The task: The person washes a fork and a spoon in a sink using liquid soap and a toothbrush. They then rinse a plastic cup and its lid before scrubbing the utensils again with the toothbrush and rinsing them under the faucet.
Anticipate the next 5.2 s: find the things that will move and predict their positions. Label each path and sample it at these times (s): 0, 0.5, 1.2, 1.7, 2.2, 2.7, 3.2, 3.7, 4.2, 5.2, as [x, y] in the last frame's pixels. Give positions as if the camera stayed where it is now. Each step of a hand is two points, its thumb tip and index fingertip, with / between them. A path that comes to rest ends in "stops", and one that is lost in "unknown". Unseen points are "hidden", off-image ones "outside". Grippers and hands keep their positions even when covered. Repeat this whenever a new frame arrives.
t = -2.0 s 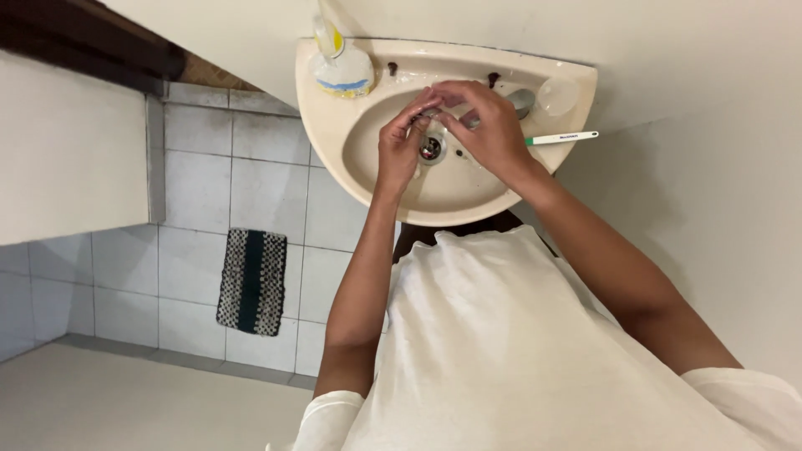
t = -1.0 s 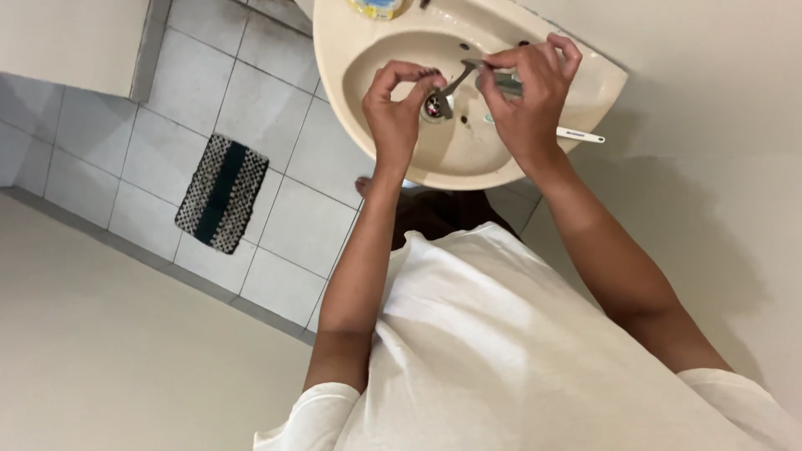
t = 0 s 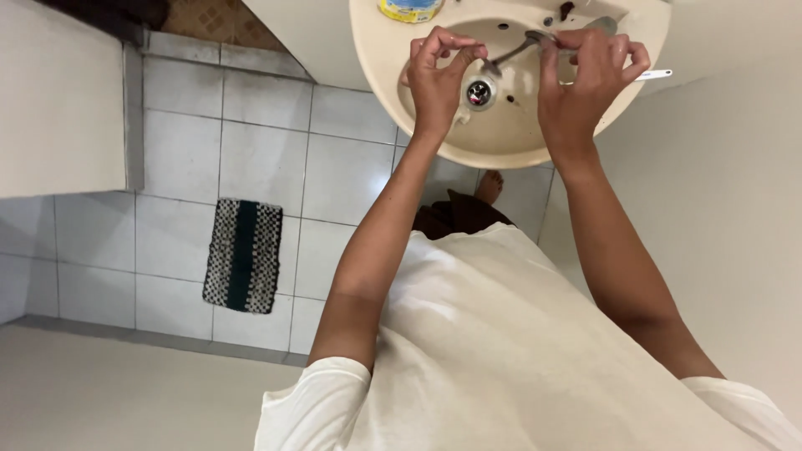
metal fork: [513, 53] [525, 45] [519, 56] [499, 69] [483, 71] [414, 55] [429, 70] [451, 110] [454, 113] [457, 129]
metal spoon: [473, 78] [474, 63] [460, 63] [468, 65] [477, 67] [411, 52] [427, 67] [451, 110] [454, 113] [457, 129]
clear plastic cup with hinged lid: [641, 7] [641, 7] [641, 7] [641, 7] [641, 7] [641, 7] [582, 34] [499, 89] [508, 86] [534, 94]
left hand: [486, 47]/[473, 48] [469, 40]/[459, 42] [463, 48]/[451, 41] [461, 69]/[448, 61] [483, 81]/[474, 75] [423, 54]/[415, 55] [460, 70]/[440, 34] [485, 129]/[483, 80] [488, 126]/[482, 78] [490, 131]/[487, 85]
right hand: [554, 48]/[558, 43] [556, 46]/[568, 48] [546, 55]/[553, 50] [525, 62]/[535, 57] [485, 63]/[490, 49] [588, 62]/[647, 16] [557, 72]/[595, 13] [482, 114]/[502, 69] [487, 118]/[506, 72] [488, 124]/[514, 89]

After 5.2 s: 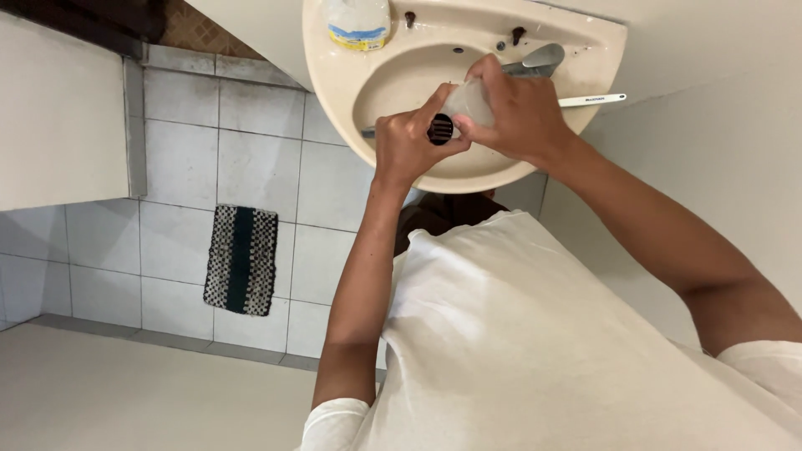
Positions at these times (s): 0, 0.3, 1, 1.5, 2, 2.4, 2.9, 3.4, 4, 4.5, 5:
metal fork: [429, 129] [432, 127] [428, 124] [429, 130] [422, 122] [422, 125] [423, 126] [420, 124] [404, 120] [379, 116] [362, 118]
metal spoon: [429, 129] [432, 127] [428, 124] [429, 130] [422, 122] [422, 125] [423, 126] [420, 124] [404, 120] [377, 116] [361, 118]
clear plastic cup with hinged lid: [469, 105] [470, 104] [465, 97] [457, 107] [459, 104] [460, 106] [461, 108] [444, 115] [434, 102] [394, 94] [376, 96]
left hand: [464, 123]/[449, 80] [463, 124]/[450, 82] [462, 124]/[444, 82] [463, 127]/[445, 91] [462, 132]/[445, 82] [459, 132]/[440, 93] [462, 140]/[437, 124] [461, 144]/[423, 147] [455, 137]/[436, 107] [425, 115]/[407, 92] [409, 115]/[391, 91]
right hand: [458, 119]/[477, 77] [457, 123]/[479, 81] [455, 115]/[474, 74] [456, 105]/[470, 87] [466, 140]/[452, 85] [469, 141]/[458, 86] [468, 133]/[454, 86] [472, 108]/[446, 84] [482, 29]/[464, 30] [425, 127]/[417, 110] [446, 43]/[436, 57]

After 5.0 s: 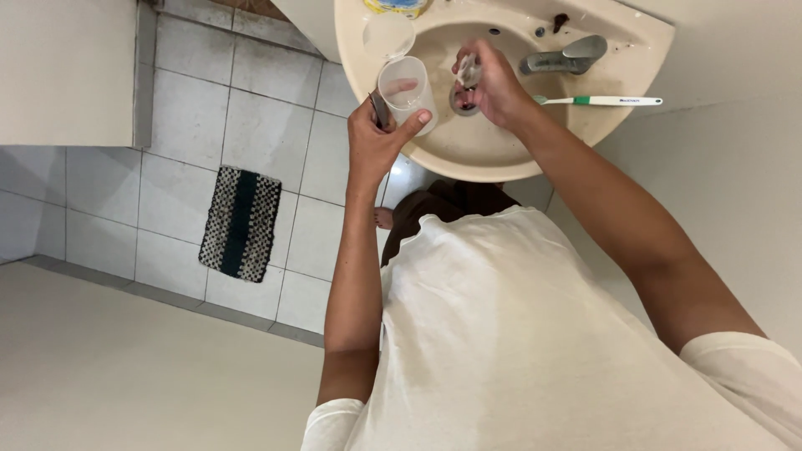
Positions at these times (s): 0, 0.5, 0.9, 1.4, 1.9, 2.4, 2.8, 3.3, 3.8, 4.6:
metal fork: [380, 110] [385, 109] [389, 117] [392, 116] [390, 117] [417, 112] [449, 114] [450, 121] [450, 125] [427, 96]
metal spoon: [378, 110] [384, 109] [388, 117] [390, 116] [389, 117] [417, 112] [449, 114] [450, 121] [450, 125] [427, 96]
clear plastic cup with hinged lid: [407, 93] [411, 91] [415, 96] [419, 97] [418, 96] [449, 99] [483, 102] [563, 69] [563, 85] [598, 57]
small white wad: [469, 70] [469, 64] [470, 57] [471, 48] [469, 86] [458, 85] [474, 107] [552, 80] [553, 89] [593, 61]
left hand: [428, 113]/[412, 86] [433, 114]/[418, 86] [436, 120]/[421, 94] [440, 121]/[424, 94] [440, 121]/[423, 92] [468, 125]/[440, 93] [489, 140]/[468, 87] [487, 129]/[477, 102] [485, 134]/[477, 108] [434, 86]/[437, 94]
right hand: [471, 45]/[459, 57] [481, 1]/[487, 44] [468, 22]/[478, 50] [462, 68]/[464, 44] [465, 100]/[468, 81] [471, 96]/[473, 71] [486, 134]/[488, 73] [555, 90]/[575, 54] [551, 99]/[559, 85] [443, 150]/[451, 120]

